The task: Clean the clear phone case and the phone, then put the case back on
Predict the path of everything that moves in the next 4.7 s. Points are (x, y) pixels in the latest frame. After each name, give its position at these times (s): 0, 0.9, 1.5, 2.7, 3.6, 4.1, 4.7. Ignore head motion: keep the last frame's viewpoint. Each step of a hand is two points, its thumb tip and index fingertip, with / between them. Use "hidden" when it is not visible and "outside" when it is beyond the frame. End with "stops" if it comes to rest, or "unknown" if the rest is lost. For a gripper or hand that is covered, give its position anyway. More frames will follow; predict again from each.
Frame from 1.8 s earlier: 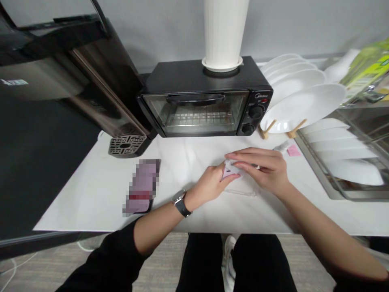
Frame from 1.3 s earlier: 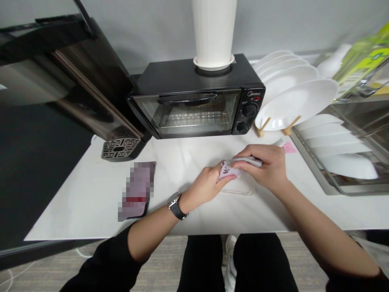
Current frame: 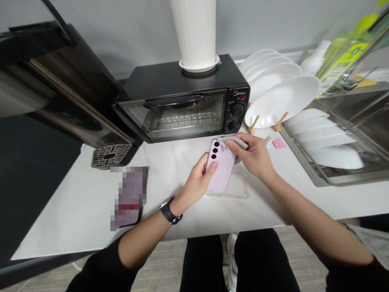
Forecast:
lilac smartphone: (220, 165) (204, 163) (211, 173) (214, 171) (210, 169) (211, 173) (208, 170)
white cleaning wipe: (236, 143) (207, 175) (217, 151) (219, 156) (209, 168) (210, 153) (204, 161)
left hand: (218, 163)/(220, 161) (184, 147)/(209, 148) (186, 147)/(217, 153) (207, 159)/(216, 161) (191, 150)/(213, 150) (190, 149)/(210, 148) (186, 150)/(213, 148)
right hand: (226, 144)/(223, 142) (208, 197)/(196, 171) (209, 193)/(199, 161) (213, 173)/(206, 147) (207, 195)/(197, 163) (205, 187)/(203, 149) (205, 204)/(196, 163)

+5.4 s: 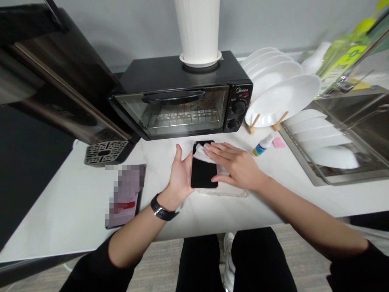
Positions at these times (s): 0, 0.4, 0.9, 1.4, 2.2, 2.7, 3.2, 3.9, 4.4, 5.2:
white cleaning wipe: (205, 153) (204, 166) (204, 154) (212, 143) (206, 145) (199, 160) (197, 172) (197, 172) (195, 175) (196, 176)
right hand: (209, 190)/(201, 156) (212, 196)/(200, 165) (210, 186)/(201, 157) (209, 182)/(201, 154) (209, 184)/(199, 158) (209, 197)/(196, 169) (211, 199)/(196, 179) (209, 204)/(196, 180) (210, 212)/(197, 184) (211, 208)/(197, 181)

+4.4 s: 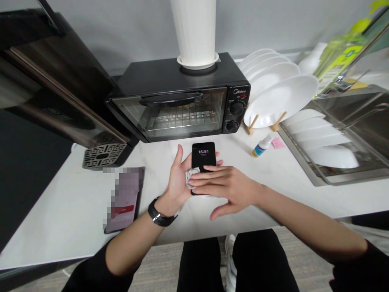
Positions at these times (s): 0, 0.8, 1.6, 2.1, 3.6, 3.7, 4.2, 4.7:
lilac smartphone: (204, 167) (203, 168) (204, 166) (197, 161) (208, 170) (207, 169) (202, 171) (200, 166)
white cleaning wipe: (194, 177) (195, 178) (195, 180) (210, 158) (237, 148) stops
clear phone case: (226, 188) (226, 188) (226, 188) (226, 188) (211, 163) (210, 164) (203, 170) (201, 166)
left hand: (184, 145)/(210, 147) (184, 147)/(208, 147) (182, 145)/(208, 144) (175, 143)/(200, 141) (207, 155)/(191, 142) (205, 153)/(197, 144) (198, 151)/(195, 142) (183, 144)/(196, 140)
right hand: (210, 214)/(196, 186) (210, 211)/(196, 183) (211, 198)/(197, 186) (221, 169)/(213, 171) (208, 169)/(205, 159) (206, 170)/(204, 160) (202, 181)/(197, 162) (204, 191)/(201, 175)

